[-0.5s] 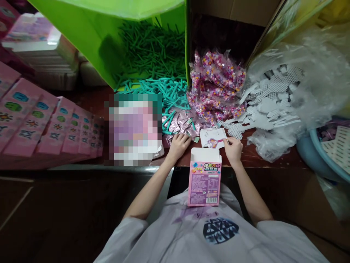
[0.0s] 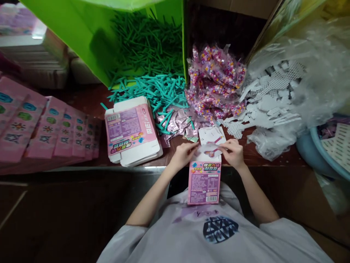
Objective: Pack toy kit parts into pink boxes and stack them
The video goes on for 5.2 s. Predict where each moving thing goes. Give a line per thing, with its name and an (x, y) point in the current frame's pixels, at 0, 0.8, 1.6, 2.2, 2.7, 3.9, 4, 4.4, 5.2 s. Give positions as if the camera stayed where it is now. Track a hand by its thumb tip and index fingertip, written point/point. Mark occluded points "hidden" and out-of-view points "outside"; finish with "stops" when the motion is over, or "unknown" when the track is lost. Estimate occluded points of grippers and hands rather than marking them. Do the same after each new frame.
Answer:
pink toy kit box: (205, 180) (205, 180) (205, 180) (205, 180) (205, 180) (204, 185) (204, 185) (205, 189) (203, 189)
bag of colorful beads: hidden hidden (245, 104) (209, 138) (210, 152) hidden hidden hidden hidden
white plastic pegboard: hidden hidden hidden (202, 148) (192, 150) (204, 168) (205, 168) hidden hidden
left hand: (194, 149)/(198, 146) (170, 115)/(172, 112) (191, 142)/(190, 135) (201, 148)/(194, 133) (193, 150)/(188, 145) (193, 167)/(191, 154) (193, 168)/(194, 158) (196, 176)/(199, 174) (192, 191)/(197, 187)
right hand: (219, 147)/(218, 147) (236, 116)/(236, 108) (254, 109)/(247, 100) (216, 140)/(214, 136) (215, 149)/(214, 144) (226, 164)/(222, 159) (219, 165)/(217, 157) (217, 171)/(213, 170) (223, 177)/(222, 164)

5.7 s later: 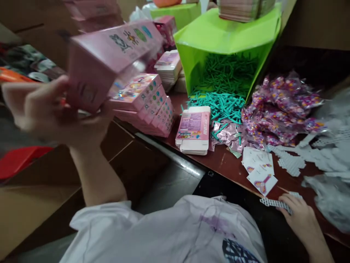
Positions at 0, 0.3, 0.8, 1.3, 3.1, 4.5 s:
pink toy kit box: (172, 139) (112, 84) (176, 85) stops
pink toy kit box: (194, 129) (194, 129) (194, 127) (196, 143) (205, 197) (226, 193)
white plastic pegboard: (282, 204) (294, 199) (291, 162) stops
right hand: (280, 204)/(279, 199) (294, 201)/(291, 193) (288, 174)/(295, 166) (224, 161)/(222, 155) unknown

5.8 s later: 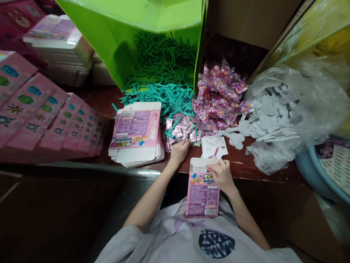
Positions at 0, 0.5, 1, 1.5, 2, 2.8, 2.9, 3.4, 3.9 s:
teal plastic sticks: hidden hidden (172, 122) (196, 146) hidden hidden hidden hidden hidden
bag of colorful beads: hidden hidden hidden (227, 116) (201, 137) (206, 160) (205, 156) (201, 160) hidden
small pink foil packet: (184, 140) (198, 162) hidden hidden hidden hidden hidden hidden hidden
left hand: (191, 143)/(192, 144) (201, 167)/(204, 167) (177, 126)/(179, 119) (187, 142)/(186, 132) unknown
right hand: (208, 168)/(205, 167) (229, 144)/(226, 138) (235, 133)/(235, 129) (227, 121)/(225, 121) (214, 141)/(213, 144) (221, 162)/(216, 165) (221, 164)/(218, 162) (213, 166)/(213, 170) (220, 166)/(219, 163)

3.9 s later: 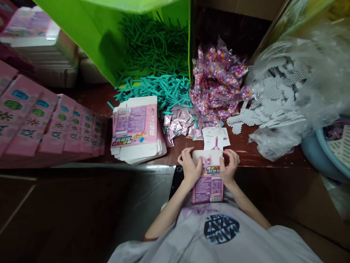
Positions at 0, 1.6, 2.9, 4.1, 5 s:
pink toy kit box: (208, 179) (208, 188) hidden hidden hidden
pink toy kit box: (135, 126) (135, 126) (135, 126) (186, 175) (201, 178)
left hand: (199, 157)/(200, 156) (207, 181)/(208, 180) unknown
right hand: (222, 157)/(221, 153) (222, 183)/(218, 178) (218, 150)/(218, 144) (193, 184)/(189, 175) (209, 156)/(209, 149)

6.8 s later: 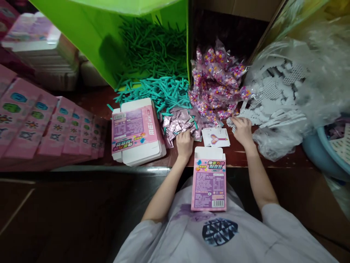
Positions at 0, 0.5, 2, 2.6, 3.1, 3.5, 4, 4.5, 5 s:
bag of colorful beads: hidden hidden (193, 145) (181, 142) (196, 145) (207, 158) (206, 168) (207, 167) hidden
white plastic pegboard: hidden (241, 110) (219, 145) (223, 148) (215, 157) hidden hidden hidden hidden
small pink foil packet: (184, 132) (207, 154) hidden hidden hidden hidden hidden hidden hidden
left hand: (189, 137)/(190, 130) (203, 159)/(212, 158) (199, 155)/(191, 136) (179, 144)/(171, 139) (198, 150)/(194, 142) (205, 159)/(205, 159) (199, 167)/(199, 155) (203, 163)/(203, 157) (203, 167)/(204, 162)
right hand: (234, 129)/(228, 120) (227, 118)/(230, 114) (208, 153)/(208, 152) (221, 144)/(222, 137) (217, 156)/(216, 153) (215, 157)/(216, 163) (219, 169)/(215, 157) (217, 164)/(214, 157) (216, 166)/(214, 164)

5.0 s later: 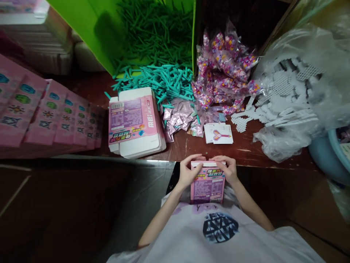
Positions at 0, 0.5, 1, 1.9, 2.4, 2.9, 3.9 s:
pink toy kit box: (207, 183) (196, 184) (99, 162) hidden hidden hidden hidden
pink toy kit box: (133, 121) (133, 121) (133, 121) (142, 132) (172, 144) (181, 146) (204, 178)
left hand: (204, 165)/(205, 160) (188, 186)/(192, 168) unknown
right hand: (218, 164)/(215, 161) (227, 171)/(219, 157) (216, 161)/(208, 153) (172, 148)/(173, 140) (189, 158)/(193, 144) (190, 160)/(195, 150) (216, 156)/(217, 155)

